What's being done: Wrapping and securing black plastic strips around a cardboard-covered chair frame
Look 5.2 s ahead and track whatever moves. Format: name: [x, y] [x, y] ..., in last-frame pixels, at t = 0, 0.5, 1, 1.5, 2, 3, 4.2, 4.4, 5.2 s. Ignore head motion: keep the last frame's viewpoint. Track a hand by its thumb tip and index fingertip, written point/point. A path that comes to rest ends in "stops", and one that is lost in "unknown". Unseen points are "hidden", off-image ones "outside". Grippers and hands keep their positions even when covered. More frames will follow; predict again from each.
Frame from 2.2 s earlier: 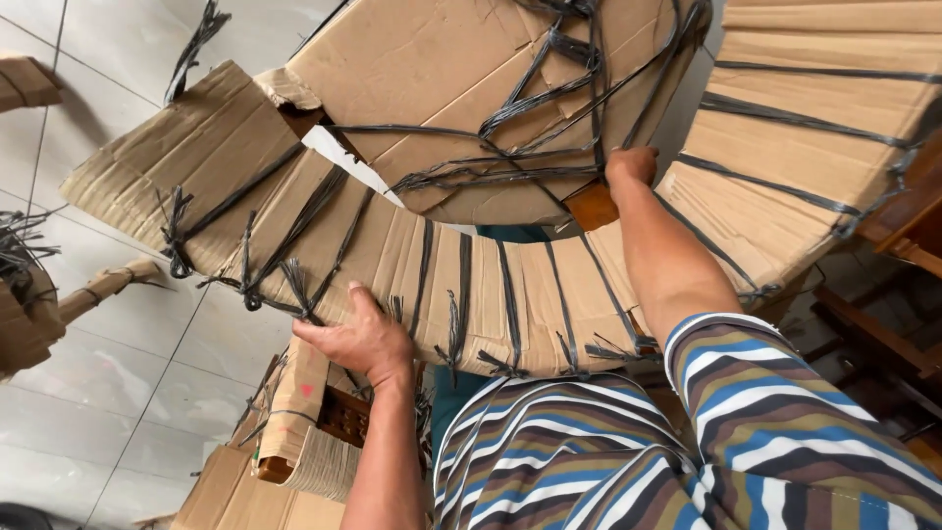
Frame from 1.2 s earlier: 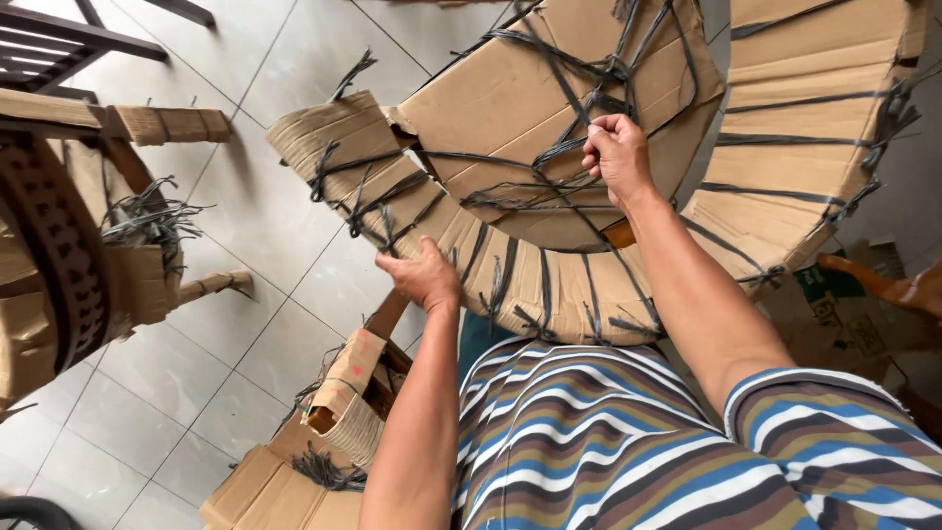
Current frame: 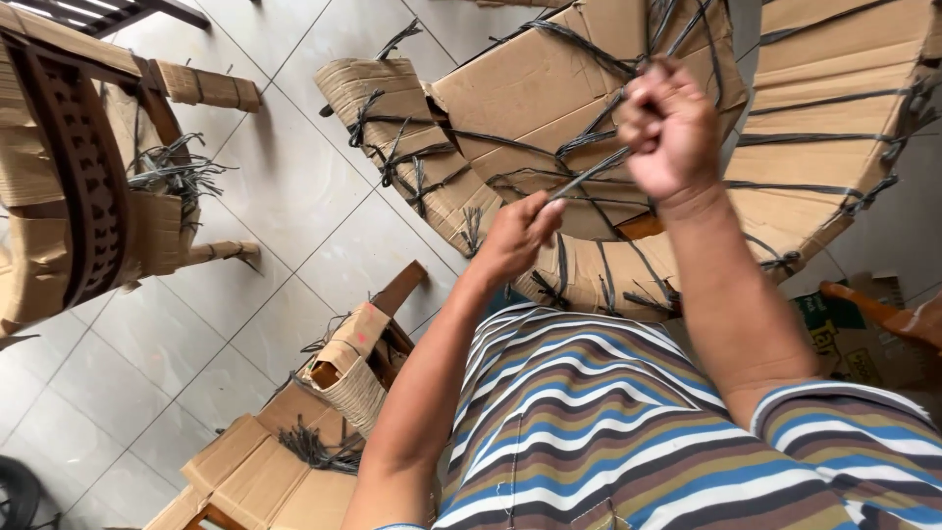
black plastic strip: [589, 174] [500, 228] [509, 253] [494, 175] [494, 174] [443, 203] [434, 216] stops
left hand: [563, 204]/[555, 230] [471, 246]/[469, 269] [473, 259]/[475, 270] [456, 237]/[457, 238] [450, 232]/[453, 241] [406, 225]/[417, 227] [441, 221]/[447, 225] [436, 219]/[441, 223] [416, 207]/[432, 213]
right hand: [646, 81]/[654, 65] [717, 105]/[745, 68] [545, 243]/[537, 251] [510, 175]/[510, 177] [497, 177]/[497, 183] [474, 197]/[478, 208] [432, 191]/[420, 182] [440, 211]/[434, 212] [442, 208]/[450, 213]

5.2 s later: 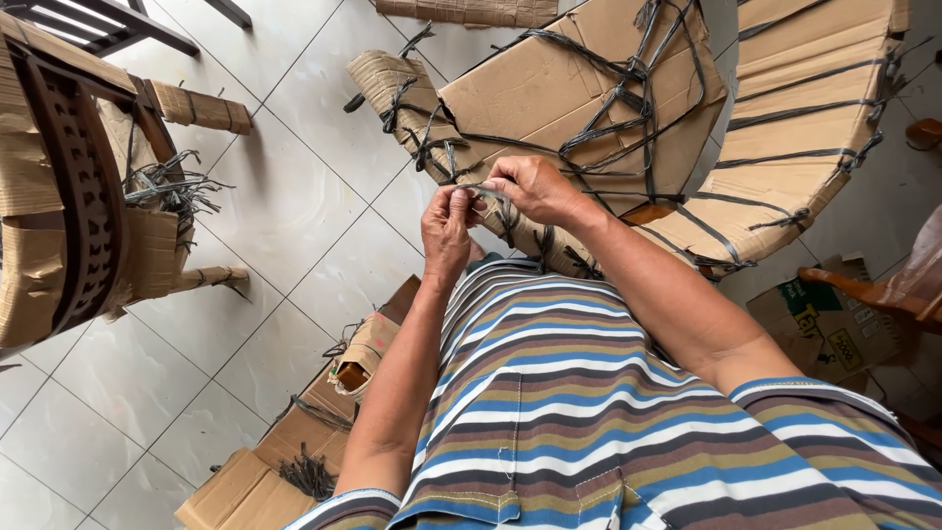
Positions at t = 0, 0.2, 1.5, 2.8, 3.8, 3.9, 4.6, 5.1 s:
black plastic strip: [478, 190] [477, 186] [471, 190] [473, 198] [461, 209] [461, 208] [478, 218] [468, 228]
left hand: [460, 186]/[475, 192] [459, 188]/[469, 194] [449, 187]/[453, 193] [458, 190]/[472, 203] [449, 193]/[466, 205] [455, 196]/[470, 208] [490, 225]/[472, 224] [462, 244]/[467, 261]
right hand: [486, 185]/[492, 191] [491, 178]/[496, 192] [485, 188]/[495, 202] [487, 180]/[476, 170] [474, 214]/[465, 212] [474, 215]/[467, 214] [477, 213]/[480, 218] [478, 212]/[481, 220]

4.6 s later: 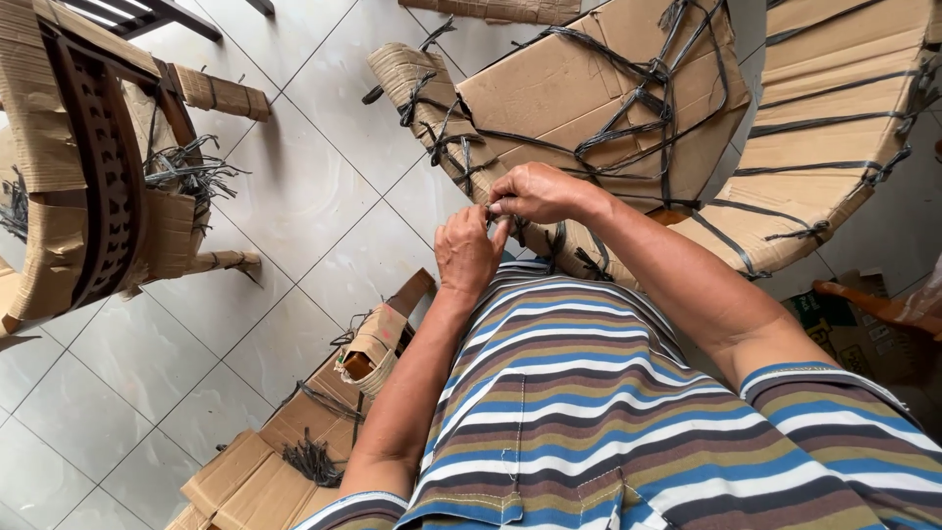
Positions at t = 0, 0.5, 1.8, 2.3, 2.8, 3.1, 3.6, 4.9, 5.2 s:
black plastic strip: [492, 215] [481, 224] [509, 184] [487, 186] [480, 181] [481, 178] [483, 187] [485, 205] [493, 192]
left hand: [504, 223]/[486, 221] [474, 240]/[479, 257] [500, 196]/[501, 186] [500, 195]/[498, 198] [475, 184]/[471, 170] [490, 202]/[472, 174] [485, 202]/[473, 176] [483, 204]/[478, 206] [470, 211]/[468, 216]
right hand: [491, 210]/[494, 215] [492, 209]/[495, 217] [524, 183]/[527, 191] [493, 180]/[489, 185] [486, 187]/[489, 185] [490, 184]/[488, 181] [491, 189]/[489, 188] [485, 196]/[487, 199] [513, 170]/[519, 176]

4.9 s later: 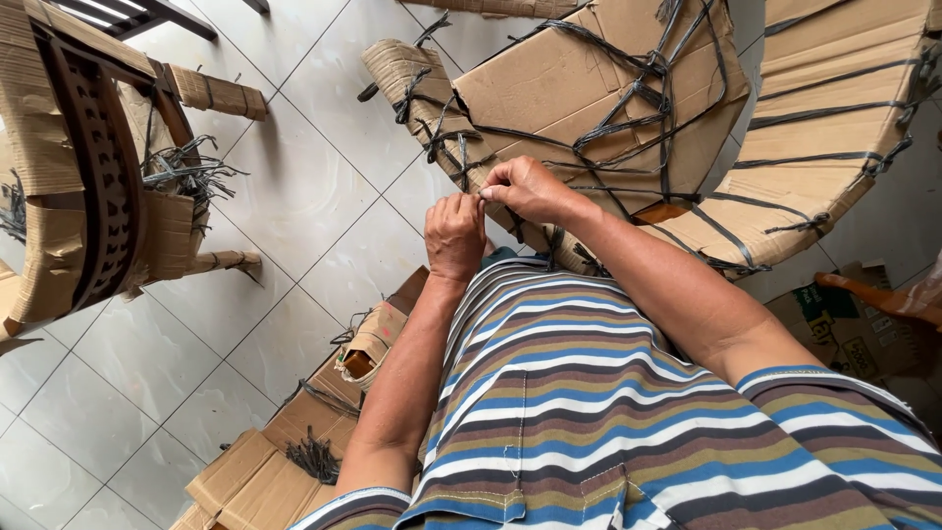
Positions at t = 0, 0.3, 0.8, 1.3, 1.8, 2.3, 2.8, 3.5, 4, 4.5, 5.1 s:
black plastic strip: [483, 203] [491, 190] [503, 191] stops
black plastic strip: hidden hidden [580, 167] [580, 167] [580, 167] [580, 167] [578, 173] [560, 77] [416, 429] outside [424, 442]
left hand: [480, 202]/[475, 205] [468, 210]/[466, 215] [479, 165]/[427, 159] [457, 167]/[411, 158] [461, 162]/[415, 157] [465, 159]/[419, 157] [463, 155]/[416, 157] [473, 153]/[420, 176] [392, 384]/[436, 373] outside [356, 515]/[382, 529]
right hand: [483, 195]/[484, 198] [511, 169]/[517, 174] [625, 243]/[626, 249] [658, 213]/[647, 218] [660, 218]/[659, 223] [614, 171]/[611, 167] [569, 196]/[587, 192] [586, 110]/[585, 130] [458, 391]/[467, 379] [405, 383]/[430, 383] [536, 211]/[556, 229]

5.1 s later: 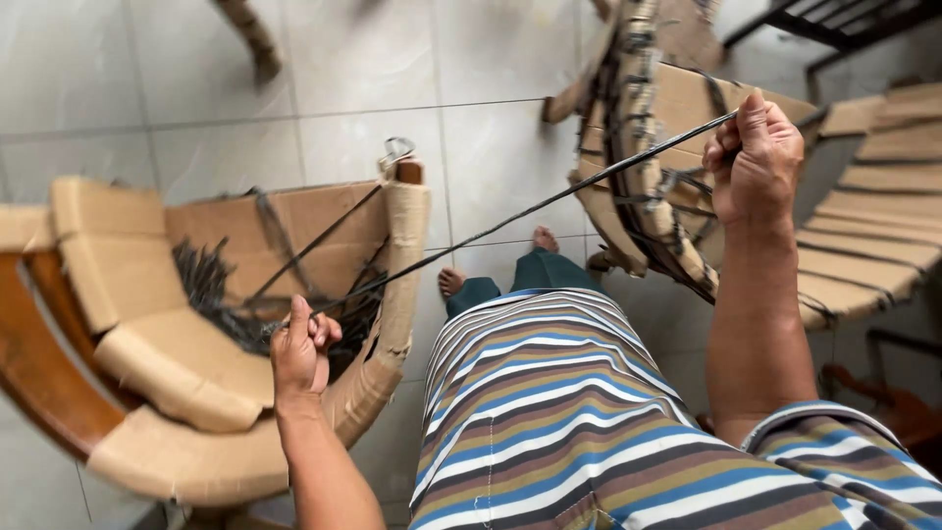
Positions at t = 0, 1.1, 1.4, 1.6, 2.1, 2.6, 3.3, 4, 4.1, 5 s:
black plastic strip: [515, 218] [752, 204] [755, 211] [746, 208] [741, 241] [737, 371] [886, 339] outside [928, 339] [734, 258]
left hand: [296, 298]/[311, 331] [545, 98]/[533, 133] [564, 119]/[556, 136] [577, 141]/[567, 151] [536, 183]/[529, 222] [577, 343]/[569, 352] [891, 319]/[872, 325] [851, 260]/[833, 265] [836, 251]/[818, 253] [783, 234]/[774, 246]
right hand: [754, 93]/[742, 128] outside/[926, 273] [938, 266]/[919, 282] [910, 249]/[894, 267] [920, 251]/[901, 274] [918, 394]/[896, 401] [940, 366]/[917, 365] outside/[931, 378] [907, 360]/[897, 359] [739, 313]/[738, 314]

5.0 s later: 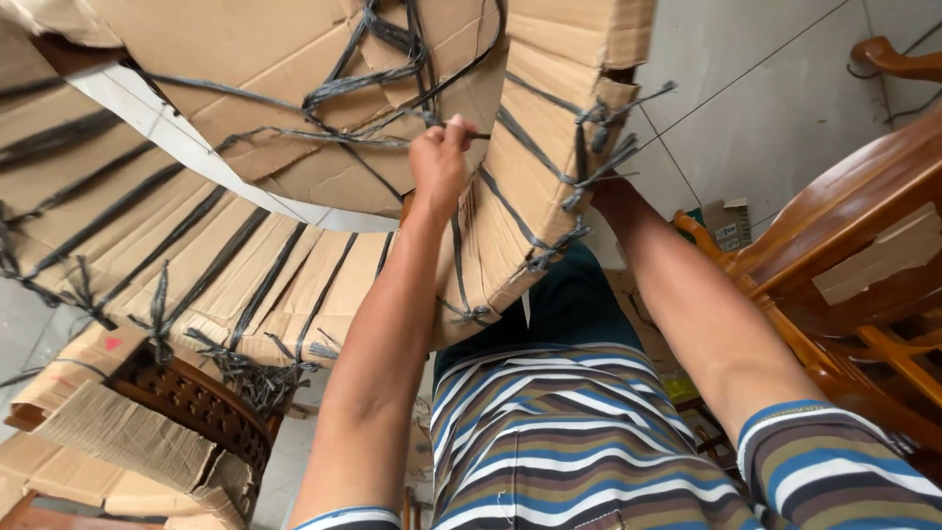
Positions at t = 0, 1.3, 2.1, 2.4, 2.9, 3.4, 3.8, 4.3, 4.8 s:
black plastic strip: [483, 137] [563, 217] [534, 199] [534, 199] [555, 212] [575, 220] [559, 228] [543, 189] [543, 194]
left hand: [462, 119]/[473, 135] [557, 218]/[571, 201] [532, 162]/[543, 188] [518, 183]/[520, 156] [525, 215]/[515, 214] [559, 211]/[564, 215] [589, 250]/[583, 240] [557, 199]/[553, 197] [540, 188]/[532, 178]
right hand: [564, 170]/[561, 175] [563, 248]/[573, 243] [551, 232]/[546, 227] [553, 219]/[559, 215] [600, 209]/[601, 214] [592, 248]/[601, 248] [571, 217]/[545, 211] [572, 200]/[561, 204] [559, 214]/[561, 211]

